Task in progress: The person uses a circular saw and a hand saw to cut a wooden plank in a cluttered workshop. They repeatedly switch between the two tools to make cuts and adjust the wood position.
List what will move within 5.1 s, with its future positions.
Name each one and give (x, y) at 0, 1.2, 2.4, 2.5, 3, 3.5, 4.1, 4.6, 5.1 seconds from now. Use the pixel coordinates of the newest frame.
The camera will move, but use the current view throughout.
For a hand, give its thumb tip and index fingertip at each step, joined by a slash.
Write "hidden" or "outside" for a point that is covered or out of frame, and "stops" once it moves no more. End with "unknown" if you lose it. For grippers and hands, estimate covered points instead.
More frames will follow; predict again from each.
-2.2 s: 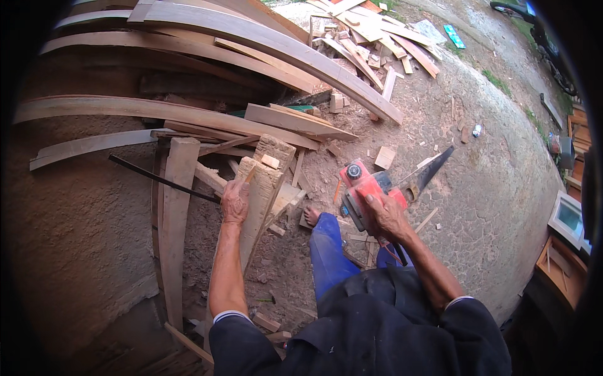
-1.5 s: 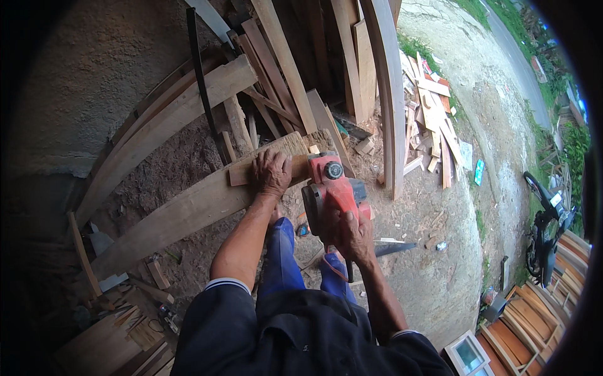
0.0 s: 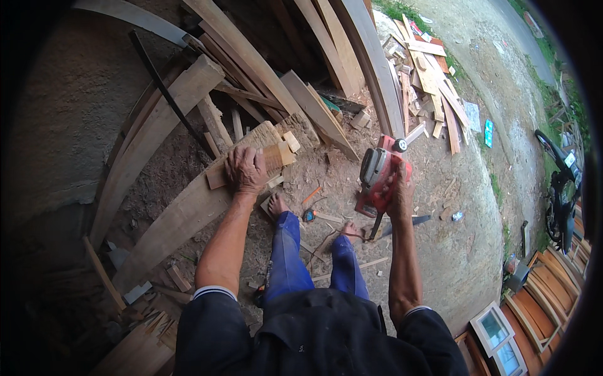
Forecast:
red electric planer: (382, 176) (400, 186) (395, 189) stops
hand saw with wooden handle: (415, 221) (415, 221) (386, 238) (394, 240) (448, 258) (403, 212) (326, 217) (323, 217) (335, 230)
short wooden plank: (249, 165) (212, 158) (233, 155) (240, 157) (246, 166) (247, 150) (251, 158) stops
left hand: (260, 150)/(254, 153) (211, 150)/(208, 151) (229, 150)/(227, 155) (234, 151)/(231, 155) (273, 156)/(261, 142) (268, 133)/(265, 121) (276, 129)/(270, 127) stops
right hand: (401, 163)/(392, 172) (400, 185)/(403, 187) (366, 240)/(372, 240) (377, 251)/(382, 248) (436, 280)/(451, 276) (406, 268)/(426, 246) (343, 263)/(357, 235) (343, 267)/(357, 239) (352, 282)/(367, 251)

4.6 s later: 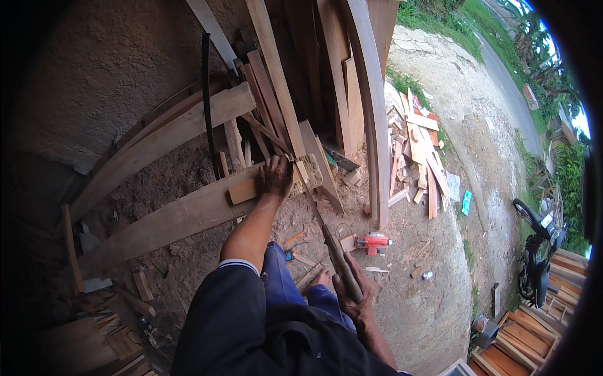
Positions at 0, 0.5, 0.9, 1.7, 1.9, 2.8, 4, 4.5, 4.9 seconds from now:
hand saw with wooden handle: (326, 231) (336, 240) (329, 223) (310, 177) (317, 197) (293, 148) (315, 190) (331, 228) (326, 212)
short wooden plank: (264, 185) (264, 185) (264, 186) (264, 190) (264, 190) (263, 190) (263, 199) (261, 197) (259, 196)
left hand: (290, 165)/(285, 160) (288, 165)/(284, 161) (289, 166)/(284, 162) (289, 169)/(284, 163) (290, 170)/(285, 163) (292, 171)/(286, 162) (289, 182)/(287, 175) (286, 182)/(284, 174) (288, 181)/(281, 172)
right hand: (333, 280)/(347, 257) (342, 289)/(357, 264) (334, 268)/(348, 243) (319, 221)/(330, 198) (328, 246)/(340, 219) (304, 193)/(313, 173) (327, 242)/(338, 208) (336, 277)/(348, 243) (330, 270)/(341, 235)

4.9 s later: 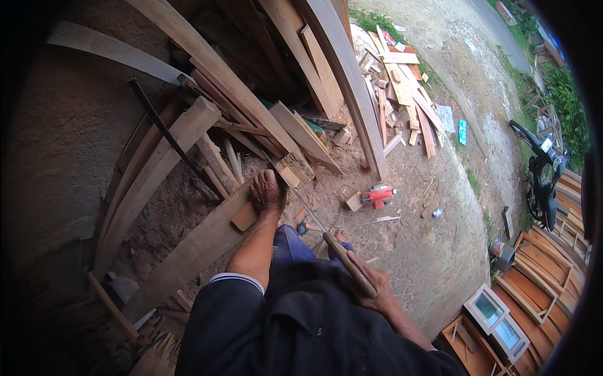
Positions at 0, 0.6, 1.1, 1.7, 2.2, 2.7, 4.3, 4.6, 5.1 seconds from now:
red electric planer: (379, 196) (379, 196) (379, 196) (379, 196) (379, 196) (379, 196) (378, 196) (376, 199) (354, 245)
hand saw with wooden handle: (326, 233) (333, 240) (323, 227) (359, 228) (352, 211) (305, 156) (289, 136) stops
short wooden plank: (257, 205) (254, 207) (252, 206) (253, 201) (253, 193) (262, 199) (250, 195) (250, 192) (259, 198)
left hand: (280, 180)/(271, 174) (281, 181)/(270, 176) (278, 179)/(268, 174) (267, 171)/(261, 169) (254, 182)/(246, 178) (261, 187)/(255, 182) (247, 189)/(241, 188) (247, 187)/(241, 186) (262, 184)/(257, 187)
right hand: (342, 277)/(345, 248) (352, 283)/(354, 254) (348, 276)/(350, 249) (360, 276)/(374, 253) (342, 235)/(338, 226) (312, 159)/(306, 154) (382, 195)/(384, 195) (378, 201)/(381, 199) (357, 254)/(356, 249)

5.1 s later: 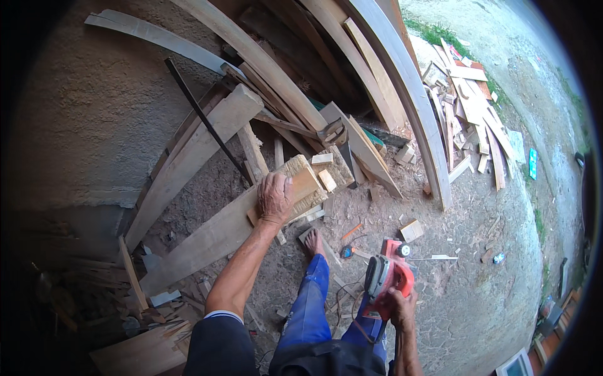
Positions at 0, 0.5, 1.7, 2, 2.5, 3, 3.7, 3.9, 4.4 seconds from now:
red electric planer: (388, 277) (344, 232) (325, 200) (314, 174) (313, 175) (313, 177) (381, 252) (373, 256) (337, 220)
short wooden plank: (285, 196) (301, 197) stops
left hand: (291, 181)/(285, 183) (294, 182)/(286, 183) (294, 182)/(290, 186) (295, 182)/(289, 185) (295, 182)/(290, 184) (293, 180)/(288, 184) (306, 199)/(298, 184) (303, 201)/(302, 190) (304, 188)/(301, 184)
right hand: (391, 290)/(392, 283) (357, 251)/(358, 245) (335, 212)/(339, 214) (326, 180)/(331, 185) (325, 179)/(331, 185) (327, 180)/(331, 187) (397, 256)/(387, 272) (386, 267)/(382, 272) (351, 233)/(353, 235)

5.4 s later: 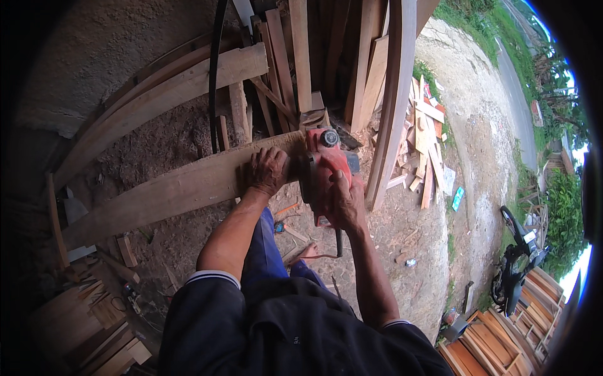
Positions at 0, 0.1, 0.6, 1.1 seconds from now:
red electric planer: (328, 169) (327, 152) stops
right hand: (338, 171)/(327, 183) (339, 151)/(325, 163) stops

